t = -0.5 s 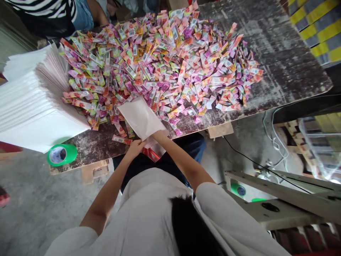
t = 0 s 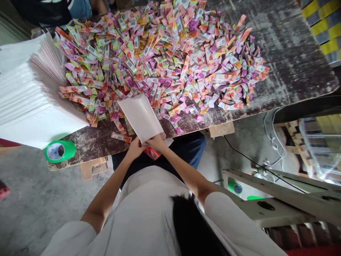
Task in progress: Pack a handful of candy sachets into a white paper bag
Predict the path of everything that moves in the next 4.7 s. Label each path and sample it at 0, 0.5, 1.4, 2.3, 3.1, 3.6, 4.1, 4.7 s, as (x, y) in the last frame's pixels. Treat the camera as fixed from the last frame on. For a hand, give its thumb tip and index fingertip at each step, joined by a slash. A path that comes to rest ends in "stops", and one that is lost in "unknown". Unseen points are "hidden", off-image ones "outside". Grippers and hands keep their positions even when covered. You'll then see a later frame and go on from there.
white paper bag: (142, 119) (142, 122) (140, 125) (139, 118) (138, 118) (148, 127) hidden hidden
left hand: (149, 147)/(146, 139) (145, 145)/(144, 140) (133, 148)/(146, 137) (131, 130)/(130, 135) (139, 130)/(121, 120) (134, 130)/(136, 124) (115, 130)/(110, 128) (116, 135)/(113, 136)

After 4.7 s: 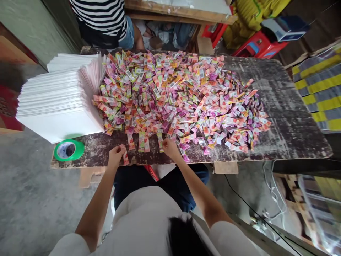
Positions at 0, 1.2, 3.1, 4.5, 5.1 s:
handful of mostly orange and pink candy sachets: (124, 154) (132, 141) (125, 129) (148, 131) (144, 131)
handful of mixed-color candy sachets: (161, 143) (160, 143) (167, 135) (172, 134) (194, 136)
left hand: (128, 146)/(124, 146) (138, 142)/(136, 143) (132, 126)/(127, 123) (152, 133)/(150, 132) (151, 131)/(147, 128)
right hand: (162, 145)/(162, 143) (155, 142)/(157, 146) (162, 136)/(164, 136) (167, 134)/(169, 133) (189, 140)/(187, 132)

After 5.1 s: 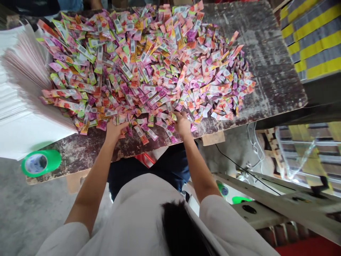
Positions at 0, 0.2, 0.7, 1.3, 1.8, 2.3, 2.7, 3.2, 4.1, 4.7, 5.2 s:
handful of mostly orange and pink candy sachets: (120, 124) (109, 128) (109, 126) (97, 126) (140, 135) (135, 113) (136, 122) (126, 136) (138, 139) (133, 133) (147, 126)
handful of mixed-color candy sachets: (177, 117) (182, 115) (149, 126) (163, 112) (151, 132) (157, 119) (156, 127) (153, 142) (172, 134) (184, 128) (173, 112)
left hand: (129, 122)/(124, 120) (116, 123)/(115, 123) (119, 126)/(114, 125) (106, 124)/(104, 123) (139, 141)/(143, 139) (139, 118)/(136, 111) (139, 126)/(140, 124) (134, 128)/(130, 127) (145, 144)/(142, 141) (146, 135)/(139, 132) (151, 128)/(147, 125)
right hand: (173, 123)/(170, 114) (177, 119)/(177, 114) (143, 130)/(146, 129) (156, 112)/(155, 112) (150, 135)/(151, 129) (150, 122)/(156, 118) (153, 131)/(155, 129) (152, 148)/(153, 143) unknown

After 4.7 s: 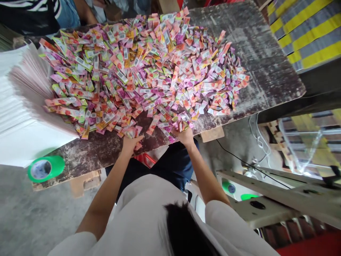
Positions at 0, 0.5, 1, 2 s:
handful of mostly orange and pink candy sachets: (132, 134) (146, 127) (132, 132) (132, 131)
handful of mixed-color candy sachets: (181, 126) (169, 112) (180, 115) (163, 109)
left hand: (144, 135)/(138, 133) (149, 128)/(146, 126) (139, 136)/(132, 133) (139, 135)/(135, 134)
right hand: (171, 131)/(173, 130) (167, 113)/(168, 108) (172, 117)/(176, 114) (159, 114)/(163, 107)

